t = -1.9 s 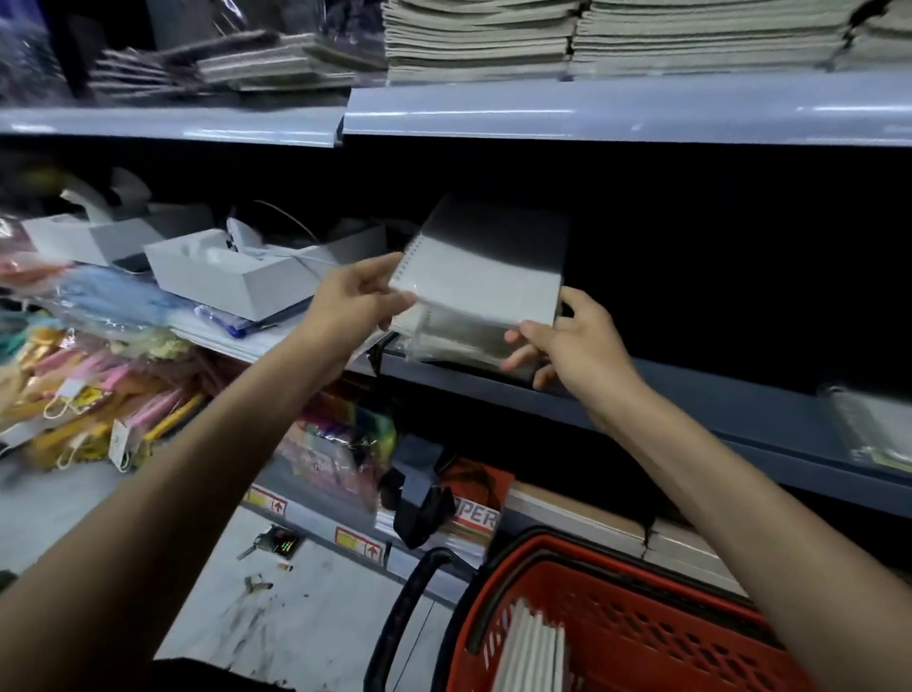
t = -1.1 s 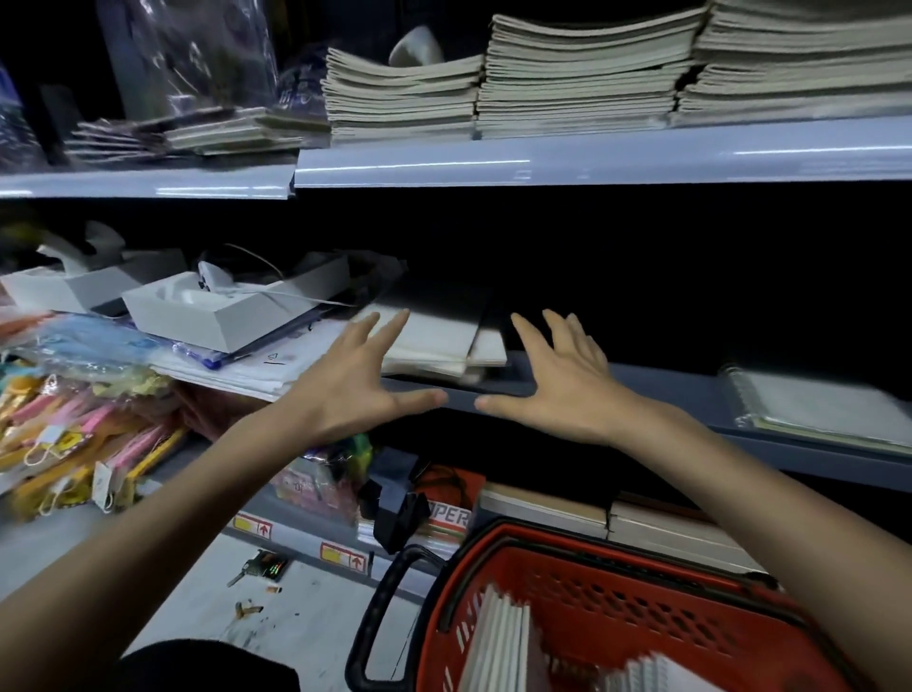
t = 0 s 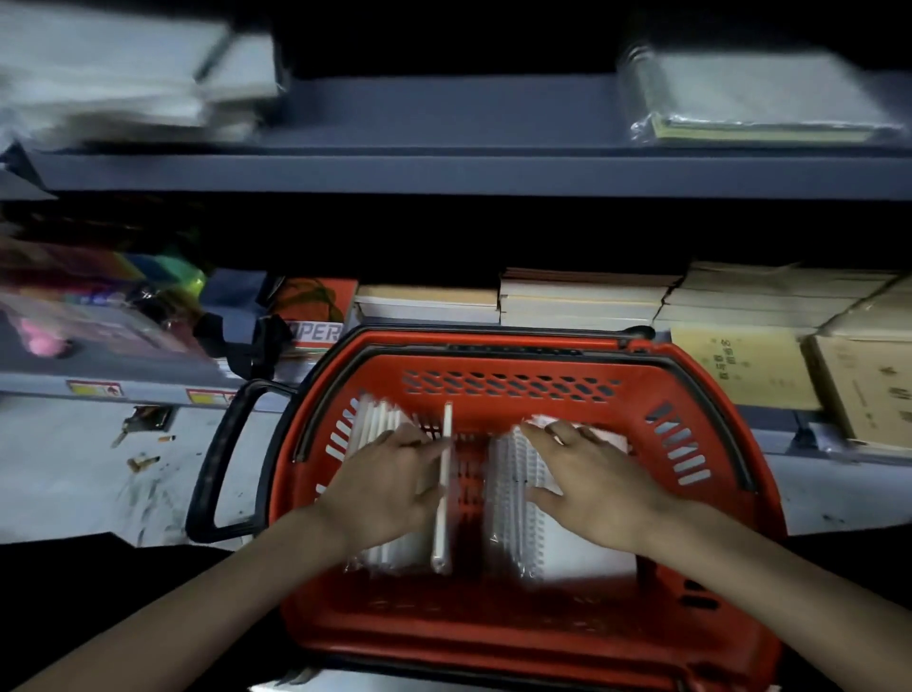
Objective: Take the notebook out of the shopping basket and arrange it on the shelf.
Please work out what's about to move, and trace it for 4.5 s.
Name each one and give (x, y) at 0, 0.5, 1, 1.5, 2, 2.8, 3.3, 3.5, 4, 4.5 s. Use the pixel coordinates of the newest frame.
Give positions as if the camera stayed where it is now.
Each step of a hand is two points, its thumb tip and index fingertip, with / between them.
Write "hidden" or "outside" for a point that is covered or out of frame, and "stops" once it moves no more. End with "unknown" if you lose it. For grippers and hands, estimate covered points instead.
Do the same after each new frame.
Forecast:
white spiral notebook in plastic wrap: (443, 485) (490, 492) (505, 436) (466, 358) (422, 363) (442, 206) (287, 16) outside (114, 4) (111, 32)
left hand: (441, 486)/(453, 440) (435, 434)/(451, 426) (397, 392)/(385, 379) (338, 351)/(348, 327) (320, 302)/(299, 262) (346, 378)/(343, 302) (215, 304)/(103, 141) (81, 198)/outside (10, 100)/outside (83, 117)/outside
right hand: (520, 482)/(522, 411) (513, 495)/(516, 482) (579, 423)/(552, 382) (591, 444)/(578, 400) (550, 456)/(529, 406) (527, 357)/(524, 284) (426, 289)/(453, 101) (313, 181)/outside (195, 63)/(255, 70) (214, 168)/outside

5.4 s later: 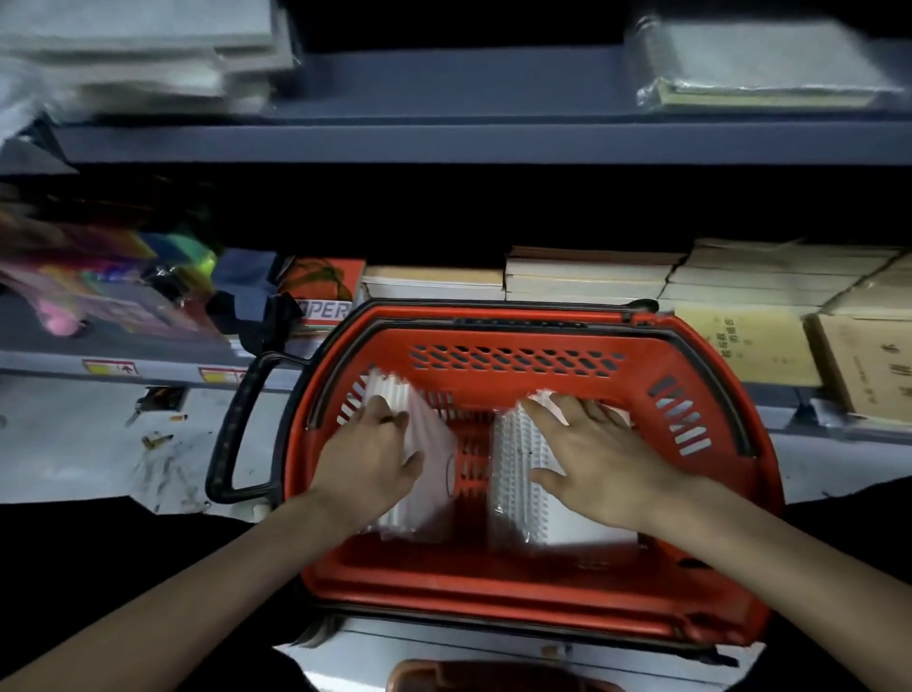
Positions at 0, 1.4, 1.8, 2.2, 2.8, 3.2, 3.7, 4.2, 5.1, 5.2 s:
white spiral notebook in plastic wrap: (430, 464) (508, 364) (447, 329) (405, 238) (261, 29) outside outside (107, 4) stops
left hand: (422, 449)/(405, 422) (387, 369)/(400, 370) (334, 297)/(329, 269) (320, 283)/(328, 260) (212, 280)/(87, 114) outside outside (156, 134)/outside (414, 433)/(396, 409) (420, 432)/(404, 404)
right hand: (529, 463)/(527, 388) (633, 375)/(611, 330) (582, 416)/(567, 376) (544, 366)/(533, 303) (411, 219)/(415, 118) outside (145, 11)/outside (278, 158)/outside (528, 444)/(526, 361) (524, 444)/(521, 363)

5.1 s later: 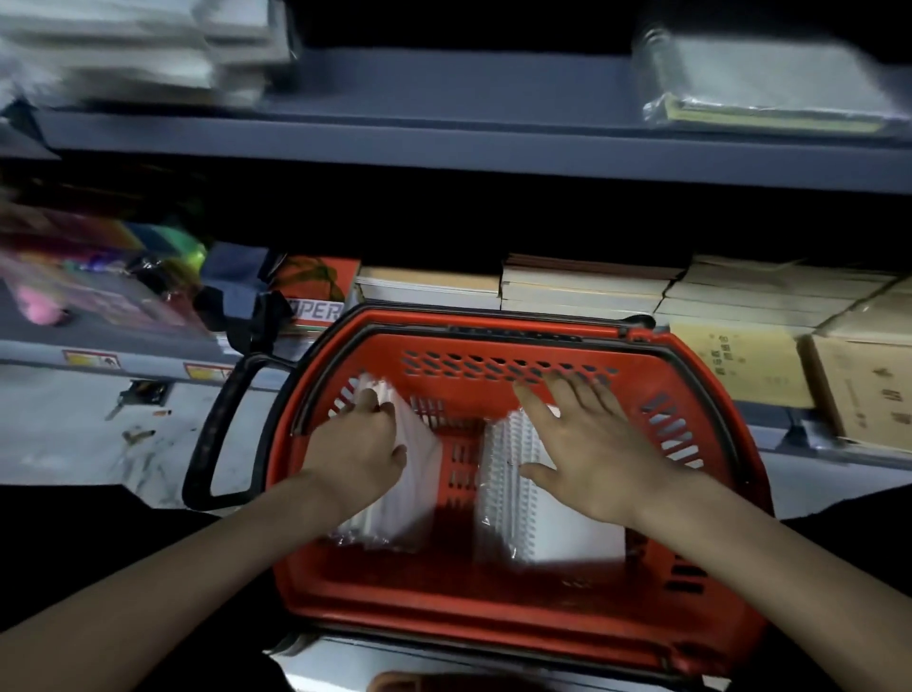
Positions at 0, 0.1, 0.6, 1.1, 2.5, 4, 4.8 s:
white spiral notebook in plastic wrap: (415, 471) (415, 471) (434, 468) (504, 447) (444, 342) outside outside
left hand: (402, 441)/(385, 416) (408, 440)/(394, 411) (444, 470)/(434, 448) (508, 473)/(511, 461) (328, 283)/(336, 280) outside (26, 86)/outside
right hand: (517, 460)/(519, 373) (513, 459)/(515, 375) (500, 460)/(511, 394) (487, 399)/(487, 420) (560, 451)/(549, 381) outside (248, 87)/outside

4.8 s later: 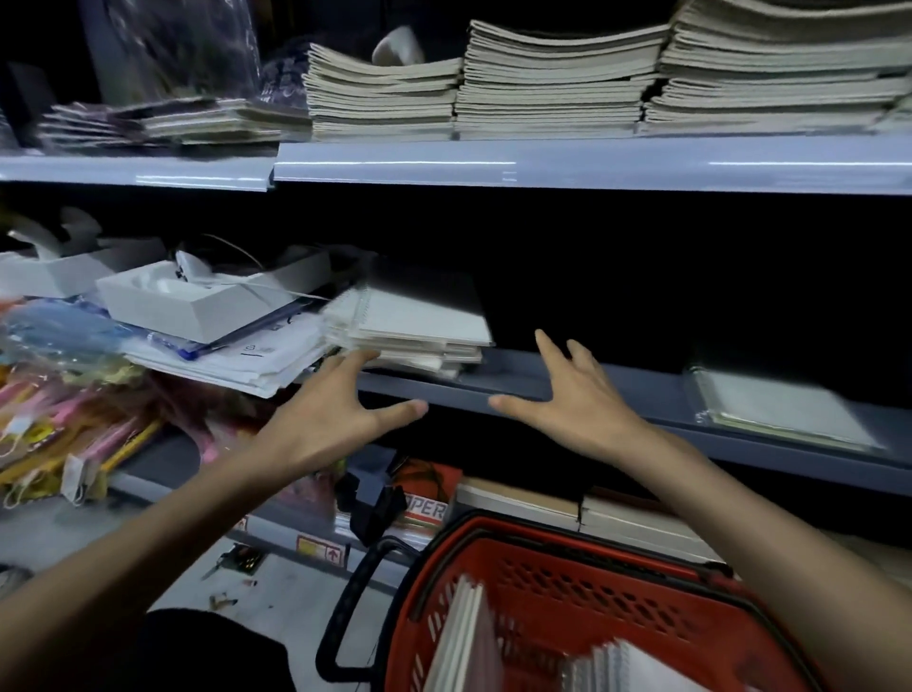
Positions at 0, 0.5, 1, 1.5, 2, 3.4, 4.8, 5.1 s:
white spiral notebook in plastic wrap: (486, 642) (486, 642) (507, 670) (517, 664) (587, 685) outside (550, 402) (482, 320)
left hand: (428, 401)/(379, 345) (539, 596)/(510, 519) (517, 674)/(494, 619) (514, 651)/(518, 631) (605, 670)/(609, 647) (508, 618)/(509, 620) (478, 517)/(463, 422) (409, 422)/(392, 344)
right hand: (491, 396)/(541, 324) (611, 652)/(627, 531) (607, 686)/(613, 601) (581, 644)/(586, 626) (599, 636)/(600, 621) outside/(697, 681) (613, 509)/(613, 457) (537, 399)/(534, 360)

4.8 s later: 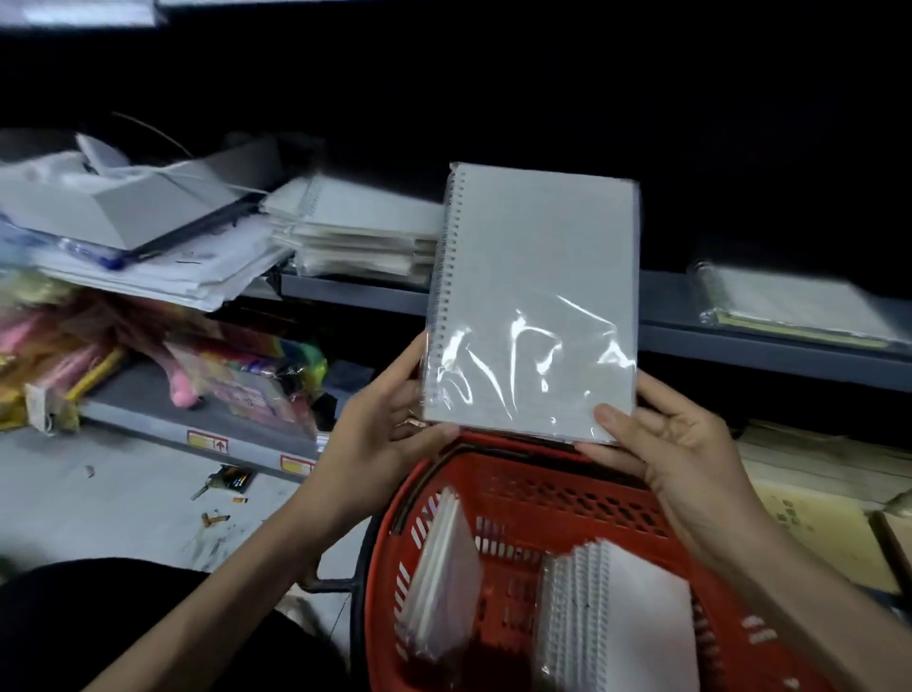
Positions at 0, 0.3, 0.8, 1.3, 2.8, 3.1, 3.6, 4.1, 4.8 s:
white spiral notebook in plastic wrap: (534, 302) (454, 205) (354, 178) (349, 189) stops
white spiral notebook in plastic wrap: (456, 582) (456, 582) (456, 582) (456, 582) (475, 580) (493, 588) (571, 533) (591, 463) (519, 404)
left hand: (451, 430)/(432, 328) (368, 329)/(343, 236) (285, 193)/(266, 180) (328, 231)/(276, 161) (454, 562)/(482, 545) (458, 568)/(457, 544) (478, 528)/(472, 498) (472, 482)/(480, 477) (433, 376)/(434, 367)
right hand: (602, 416)/(604, 361) (518, 297)/(516, 250) (393, 197)/(431, 226) (417, 221)/(438, 187) (471, 554)/(481, 553) (497, 555)/(506, 536) (622, 494)/(601, 479) (716, 488)/(686, 453) (628, 516)/(618, 465)

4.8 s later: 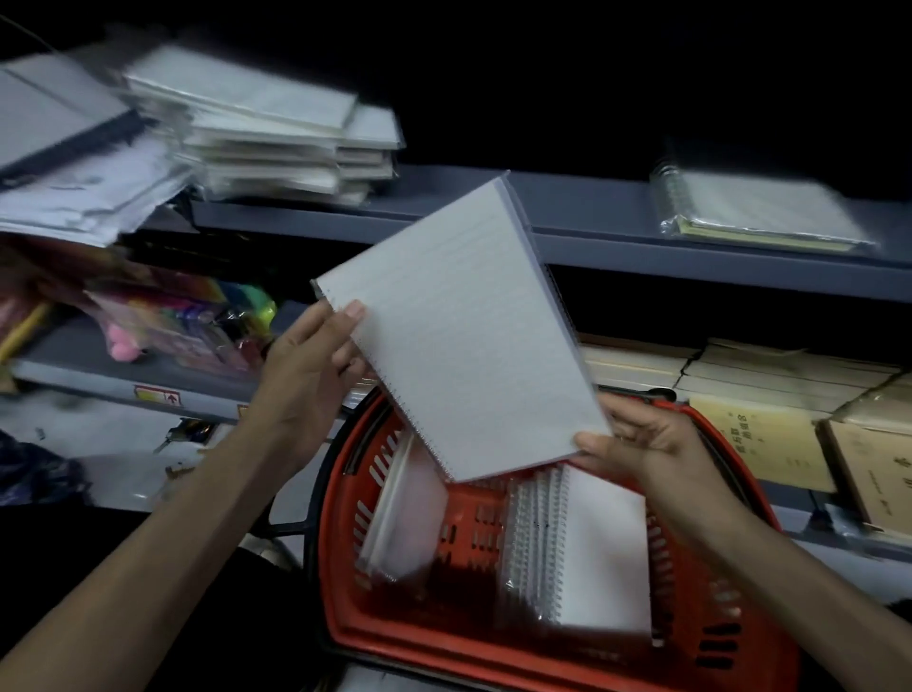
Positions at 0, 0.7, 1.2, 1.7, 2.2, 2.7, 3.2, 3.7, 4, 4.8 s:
white spiral notebook in plastic wrap: (467, 335) (442, 199) (283, 4) (277, 72) (275, 91) stops
white spiral notebook in plastic wrap: (413, 514) (413, 514) (413, 514) (413, 514) (413, 514) (413, 514) (413, 514) (453, 503) (492, 493) (574, 435)
left hand: (366, 308)/(370, 298) (356, 353)/(320, 228) (194, 86)/outside (178, 82)/(156, 65) (248, 180)/(168, 94) (450, 441)/(410, 329) (447, 528)/(432, 464) (452, 520)/(459, 509) (495, 508)/(511, 496) (458, 459)/(464, 448)
right hand: (582, 443)/(573, 392) (519, 331)/(514, 275) (369, 71)/(378, 45) (330, 82)/(385, 134) (337, 189)/(396, 99) (495, 459)/(520, 322) (539, 534)/(539, 443) (519, 515)/(527, 464) (496, 463)/(497, 471) (675, 430)/(657, 407)

